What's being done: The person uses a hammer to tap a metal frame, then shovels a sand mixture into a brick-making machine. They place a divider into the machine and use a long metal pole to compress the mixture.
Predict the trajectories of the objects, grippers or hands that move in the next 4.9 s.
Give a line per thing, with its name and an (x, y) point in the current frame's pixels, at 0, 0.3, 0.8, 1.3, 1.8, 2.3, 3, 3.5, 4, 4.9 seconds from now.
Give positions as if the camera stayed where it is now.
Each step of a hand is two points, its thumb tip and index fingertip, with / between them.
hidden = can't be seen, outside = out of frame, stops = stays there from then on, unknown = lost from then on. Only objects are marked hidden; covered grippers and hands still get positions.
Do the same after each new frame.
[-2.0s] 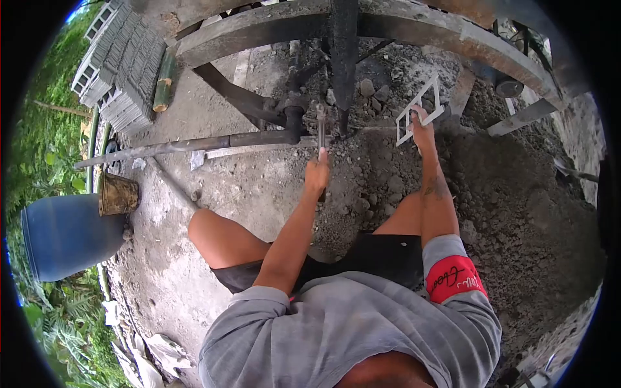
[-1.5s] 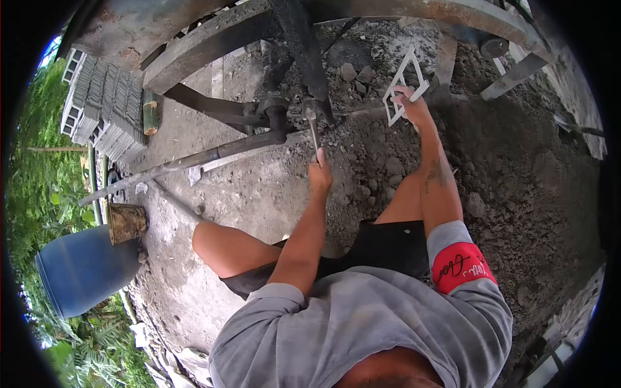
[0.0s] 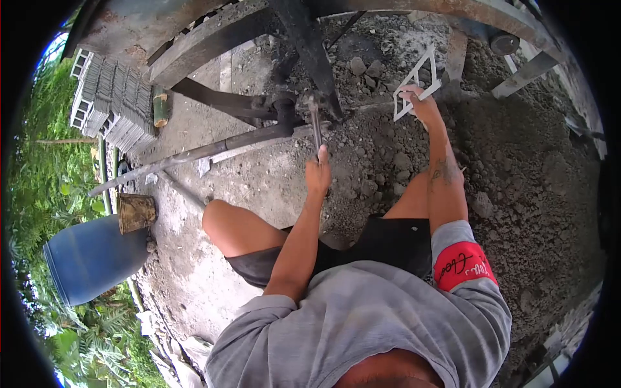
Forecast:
claw hammer: (317, 131) (183, 84) (295, 152) (325, 145) (196, 234) (181, 364) (64, 219) (90, 121) (104, 92) (69, 64)
white ladder-shaped divider frame: (415, 84) (414, 84) (414, 83) (389, 87) (423, 122) (314, 165) (146, 125) (135, 139) (83, 92) outside
left hand: (323, 154)/(322, 168) (249, 100)/(264, 103) (303, 162)/(311, 180) (328, 167)/(332, 185) (200, 254)/(206, 269) (174, 362)/(173, 369) (62, 226)/(61, 235) (87, 130)/(85, 134) (96, 99)/(95, 104) (82, 51)/(78, 52)
right hand: (411, 95)/(402, 88) (411, 96)/(402, 89) (411, 95)/(401, 89) (391, 97)/(384, 99) (433, 137)/(426, 141) (346, 184)/(333, 185) (138, 142)/(153, 141) (121, 162)/(131, 163) (69, 104)/(75, 105) outside

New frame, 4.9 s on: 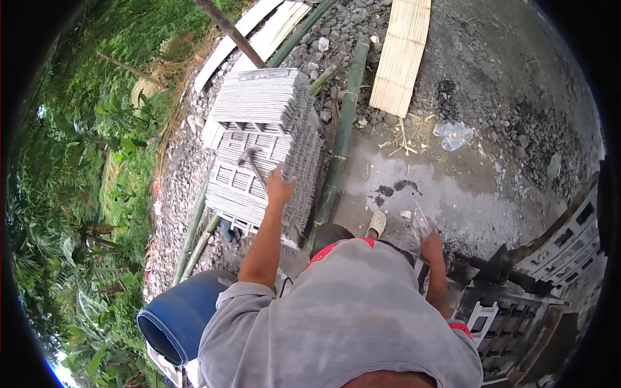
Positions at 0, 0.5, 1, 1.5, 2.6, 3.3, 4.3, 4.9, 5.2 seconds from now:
white ladder-shaped divider frame: (423, 227) (278, 111) hidden hidden hidden hidden hidden hidden hidden
metal shovel with D-handle: (529, 372) (529, 372) (529, 372) (529, 372) (529, 372) (529, 372) (529, 372) (536, 365) (554, 346)
left hand: (295, 178)/(280, 162) (273, 111)/(283, 120) (239, 100)/(236, 104) outside unknown
right hand: (422, 233)/(427, 220) (306, 74)/(306, 62) (452, 151)/(455, 152) (477, 203)/(477, 208) (518, 218)/(514, 221) (571, 268)/(568, 271) (552, 364)/(545, 369) (547, 369)/(545, 370) (561, 345)/(560, 347)

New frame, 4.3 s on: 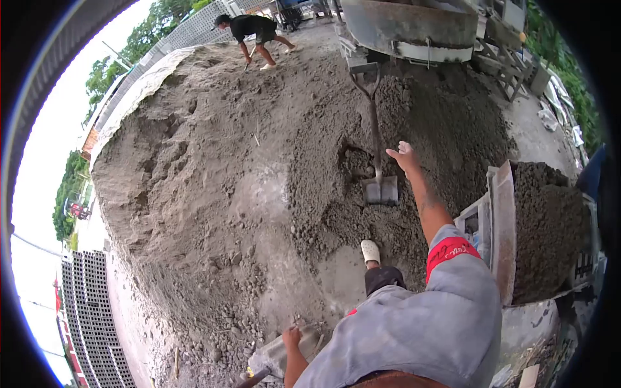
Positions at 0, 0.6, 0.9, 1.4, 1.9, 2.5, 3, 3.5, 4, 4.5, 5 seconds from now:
metal shovel with D-handle: (376, 136) (368, 151) (373, 191) (378, 257) (401, 319) (427, 321) (436, 310) (483, 331) (516, 345) (538, 352) (555, 337)
left hand: (296, 327)/(298, 328) (294, 227)/(285, 219) (357, 203)/(353, 171) (376, 309)/(381, 292) (409, 367)/(407, 358) (462, 343)/(458, 345) (464, 327)/(455, 329) (515, 348)/(508, 351) (535, 345)/(529, 347) (550, 361)/(549, 361) unknown
right hand: (388, 150)/(401, 142) (361, 135)/(365, 134) (361, 191)/(364, 188) (412, 321)/(423, 306) outside outside outside unknown

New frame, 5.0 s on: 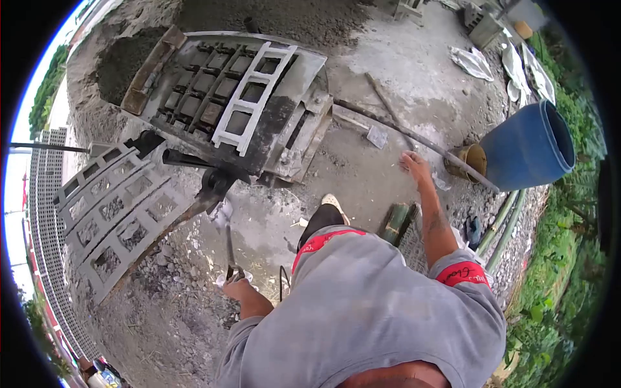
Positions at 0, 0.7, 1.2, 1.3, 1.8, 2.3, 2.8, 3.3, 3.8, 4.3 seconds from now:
metal shovel with D-handle: (230, 247) (344, 210) (407, 200) (406, 200) (360, 183) (356, 187) (354, 191) (355, 181) (355, 177) (351, 183)
left hand: (224, 276)/(225, 272) (389, 236)/(375, 241) (465, 213)/(463, 223) (459, 218)/(456, 225) (386, 200)/(385, 204) (378, 204)/(377, 208) (378, 213)/(378, 217) (382, 198)/(383, 201) (388, 201)/(387, 202) (377, 211)/(379, 213)
right hand: (404, 154)/(401, 153) (367, 138)/(368, 139) (390, 201)/(395, 202) (394, 200)/(395, 199) (348, 180)/(351, 179) (345, 180)/(347, 179) (345, 186)/(347, 186) (343, 176)/(345, 175) (349, 177)/(350, 176) (345, 183)/(346, 182)

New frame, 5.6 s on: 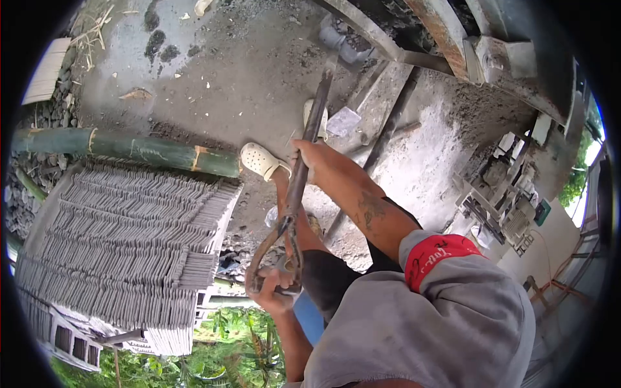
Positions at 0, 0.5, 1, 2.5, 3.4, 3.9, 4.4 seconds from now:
metal shovel with D-handle: (307, 150) (374, 113) (340, 97) (290, 66) (282, 159) (189, 192) hidden
left hand: (275, 275)/(265, 268) (383, 234)/(367, 237) (320, 182)/(310, 182) (229, 129)/(227, 131) (274, 314)/(270, 316) outside unknown
right hand: (293, 142)/(296, 149) (346, 77)/(350, 83) (327, 74)/(328, 77) (287, 50)/(288, 53) (263, 148)/(266, 157) (190, 220)/(204, 199) unknown

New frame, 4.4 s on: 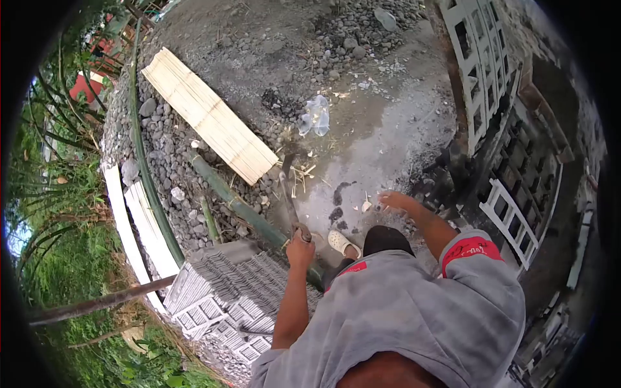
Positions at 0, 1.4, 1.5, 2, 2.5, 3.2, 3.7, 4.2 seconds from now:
metal shovel with D-handle: (289, 199) (415, 19) (420, 29) (427, 91) (429, 139) (431, 140) (403, 107) (372, 80)
left hand: (310, 240)/(303, 236) (398, 19)/(399, 21) (402, 28)/(401, 29) (415, 66)/(412, 64) (400, 114)/(398, 112) (404, 116)/(403, 115) (361, 77)/(360, 77) (307, 42)/(307, 43)
right hand: (378, 198)/(376, 199) (420, 72)/(410, 79) (426, 70)/(415, 72) (425, 109)/(423, 109) (424, 146)/(422, 147) (433, 155)/(432, 154) (399, 110)/(398, 113) (359, 61)/(358, 67)

